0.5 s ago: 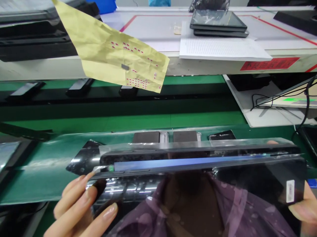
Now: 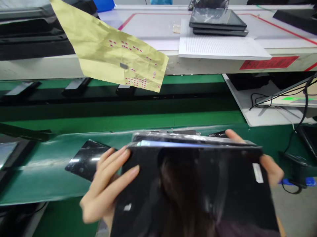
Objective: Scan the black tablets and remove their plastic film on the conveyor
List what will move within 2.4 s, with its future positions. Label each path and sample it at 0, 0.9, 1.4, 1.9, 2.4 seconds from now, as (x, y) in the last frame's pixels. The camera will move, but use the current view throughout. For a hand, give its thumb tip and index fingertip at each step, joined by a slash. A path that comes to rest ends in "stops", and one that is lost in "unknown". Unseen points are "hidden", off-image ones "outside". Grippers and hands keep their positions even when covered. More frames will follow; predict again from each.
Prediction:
black tablet with dark screen and white sticker: (193, 194) (147, 153) stops
black tablet in clear plastic sleeve: (191, 141) (187, 151) (186, 151) (186, 151) hidden
left hand: (130, 176)/(137, 166) (141, 147)/(138, 140) (141, 156)/(136, 157) (141, 155)/(132, 156) (142, 157)/(136, 156)

